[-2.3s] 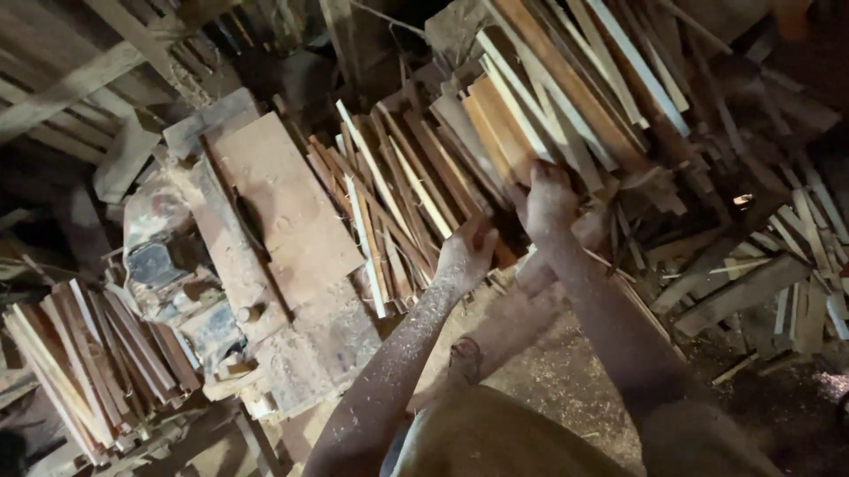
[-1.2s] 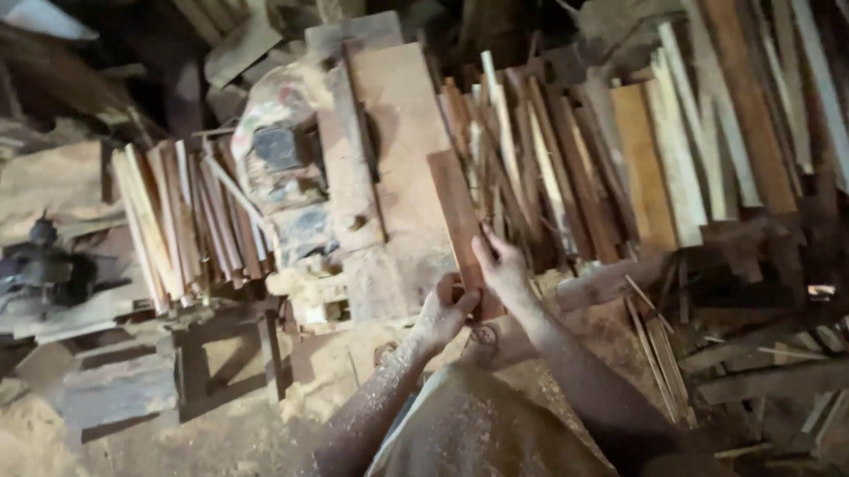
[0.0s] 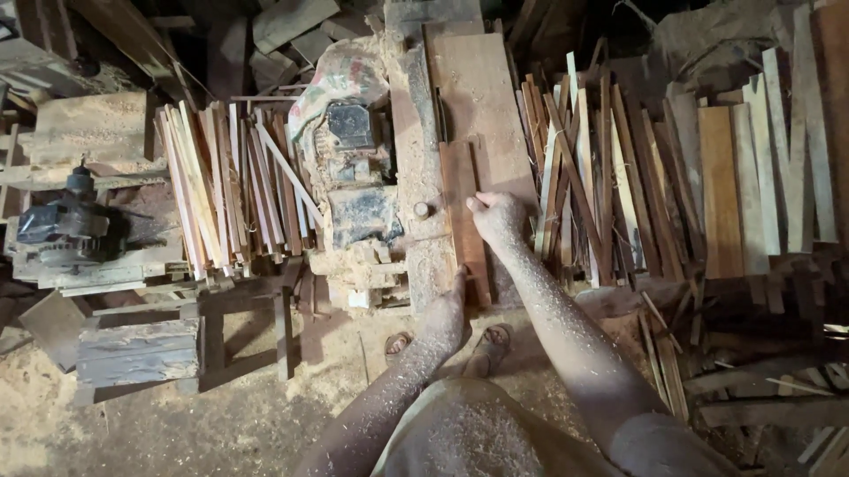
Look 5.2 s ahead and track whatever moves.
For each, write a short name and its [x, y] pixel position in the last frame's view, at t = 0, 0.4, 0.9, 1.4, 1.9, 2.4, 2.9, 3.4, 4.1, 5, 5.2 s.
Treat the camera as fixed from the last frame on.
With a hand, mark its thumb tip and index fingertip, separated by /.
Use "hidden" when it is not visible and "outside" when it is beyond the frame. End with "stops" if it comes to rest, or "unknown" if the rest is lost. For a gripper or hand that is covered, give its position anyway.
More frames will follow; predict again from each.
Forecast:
short orange-brown wooden plank: [464, 219] [463, 196] [459, 172] [462, 179] [511, 252] [471, 245] [466, 230] [462, 195] [456, 152] [535, 220] [487, 246]
left hand: [463, 323]/[461, 270] [473, 292]/[461, 245] [460, 258]/[463, 222] [479, 261]/[461, 240] [467, 291]/[466, 287] [483, 330]/[471, 317] [471, 327]/[464, 282] [464, 285]/[461, 242] [474, 241]/[458, 197] [518, 261]/[512, 259] [503, 306]/[500, 302]
right hand: [466, 201]/[474, 197] [463, 187]/[471, 180] [469, 184]/[475, 179] [470, 198]/[477, 194] [506, 251]/[506, 246] [469, 237]/[480, 230] [462, 219]/[473, 214] [456, 183]/[467, 178] [456, 171]/[463, 169] [535, 229]/[547, 215] [488, 247]/[498, 236]

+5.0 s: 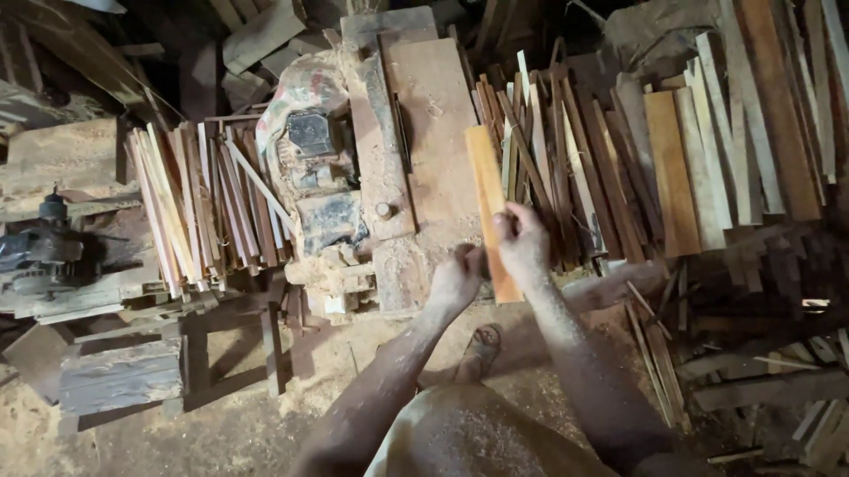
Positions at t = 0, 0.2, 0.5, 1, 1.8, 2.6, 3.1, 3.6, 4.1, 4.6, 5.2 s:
short orange-brown wooden plank: [492, 212] [448, 241] [429, 245] [427, 230] [416, 186] [428, 248] [442, 221] [426, 241] [424, 228] [418, 205] [418, 191]
left hand: [480, 253]/[476, 252] [465, 297]/[465, 295] [445, 315]/[428, 301] [436, 328]/[434, 275] [437, 280]/[427, 233] [441, 330]/[427, 308] [442, 300]/[444, 297] [455, 329]/[429, 295] [438, 332]/[432, 283] [427, 295]/[429, 253] [428, 281]/[426, 244]
right hand: [491, 219]/[503, 205] [449, 241]/[459, 231] [429, 226]/[438, 219] [427, 211]/[434, 206] [422, 211]/[430, 206] [463, 275]/[444, 259] [439, 200]/[455, 217] [425, 227]/[435, 219] [419, 213]/[429, 207] [412, 191]/[423, 185] [425, 211]/[434, 205]

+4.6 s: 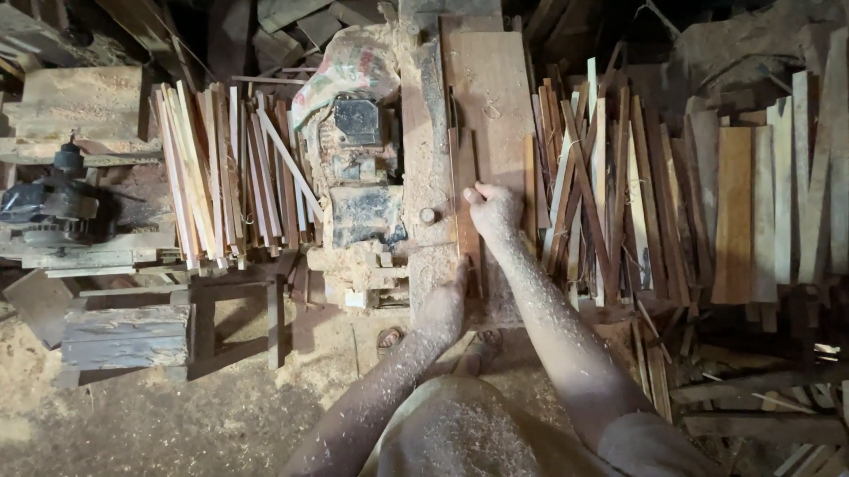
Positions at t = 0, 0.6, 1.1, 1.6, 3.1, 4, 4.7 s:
short orange-brown wooden plank: [464, 209] [464, 192] [472, 243] [553, 219] [651, 180] stops
wide orange wooden plank: [732, 213] [732, 213] [732, 213] [732, 213] [623, 228] [471, 255] [469, 224]
left hand: [460, 304]/[468, 261] [460, 288]/[464, 249] [483, 351]/[472, 317] [534, 268]/[515, 261] [609, 296]/[599, 291] [482, 370]/[459, 310] [466, 321]/[463, 276]
right hand: [459, 192]/[470, 186] [467, 213]/[476, 208] [458, 288]/[491, 265] [532, 249]/[557, 236] [628, 233]/[634, 222] [469, 242]/[479, 236] [469, 211]/[477, 207]

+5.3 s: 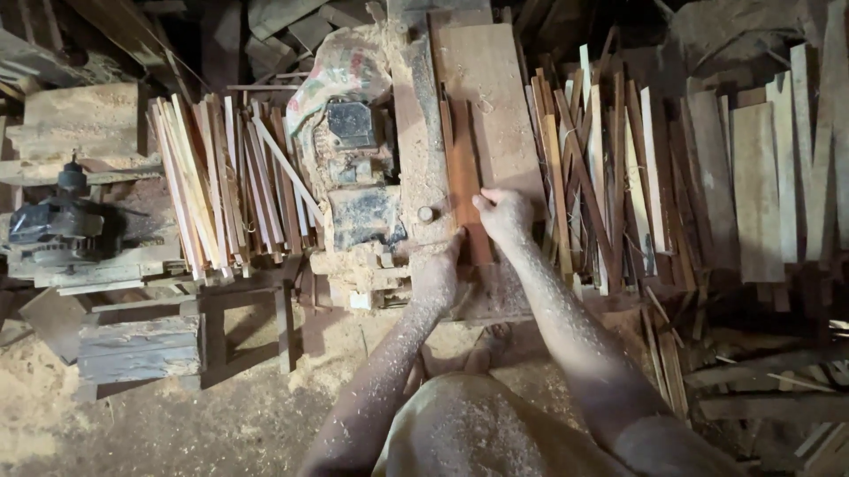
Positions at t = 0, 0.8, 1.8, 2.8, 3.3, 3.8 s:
wide orange wooden plank: [466, 183] [482, 282] [474, 248] [466, 192] [464, 167] [471, 218]
left hand: [474, 275]/[466, 234] [486, 334]/[480, 349] [486, 337]/[465, 300] [466, 279]/[467, 237] [467, 263]/[461, 214] [477, 295]/[465, 269]
right hand: [474, 198]/[481, 191] [502, 289]/[493, 270] [465, 231]/[479, 222] [465, 203]/[475, 195] [463, 185]/[473, 179] [473, 235]/[486, 241]

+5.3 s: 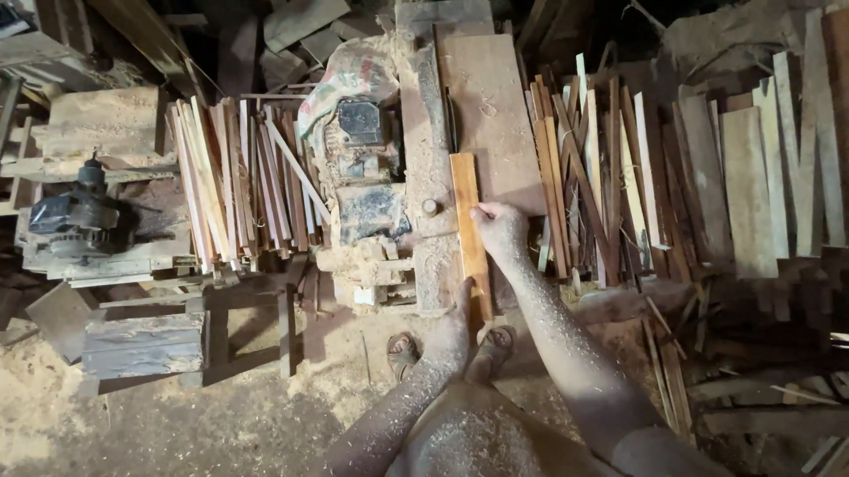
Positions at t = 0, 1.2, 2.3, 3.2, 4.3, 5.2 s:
wide orange wooden plank: [471, 236] [468, 210] [463, 179] [477, 247] [465, 193] [466, 203]
left hand: [483, 329]/[472, 283] [468, 307]/[468, 256] [466, 251]/[458, 225] [490, 319]/[480, 303] [467, 276]/[477, 235] [480, 282]/[467, 253]
right hand: [467, 213]/[474, 207] [465, 203]/[472, 196] [470, 194]/[476, 190] [475, 237]/[483, 228] [462, 188]/[472, 184] [464, 231]/[482, 231]

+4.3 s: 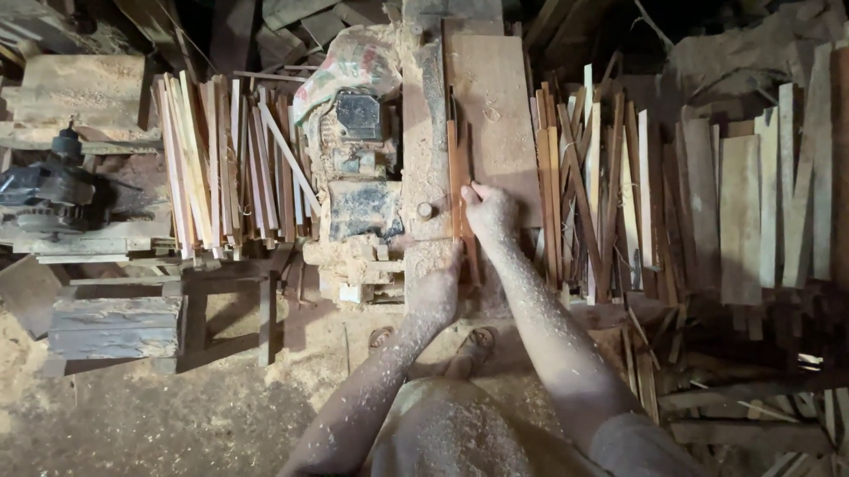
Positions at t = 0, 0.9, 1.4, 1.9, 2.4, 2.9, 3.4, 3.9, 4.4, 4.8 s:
wide orange wooden plank: [462, 200] [462, 210] [563, 242] [471, 261] [459, 239] [458, 204] [458, 181] [456, 157] [467, 278] [482, 250]
left hand: [457, 286]/[470, 245] [469, 291]/[459, 261] [535, 283]/[524, 277] [486, 332]/[480, 320] [472, 347]/[466, 306] [459, 311]/[459, 262] [455, 271]/[465, 235] [458, 248]/[461, 207] [475, 325]/[469, 335] [486, 328]/[479, 312]
right hand: [458, 194]/[468, 190] [457, 238]/[475, 238] [552, 261]/[572, 243] [475, 253]/[477, 255] [453, 224]/[462, 216] [450, 205]/[459, 198] [459, 213]/[467, 209] [457, 189]/[465, 186] [477, 301]/[478, 277] [482, 242]/[484, 245]

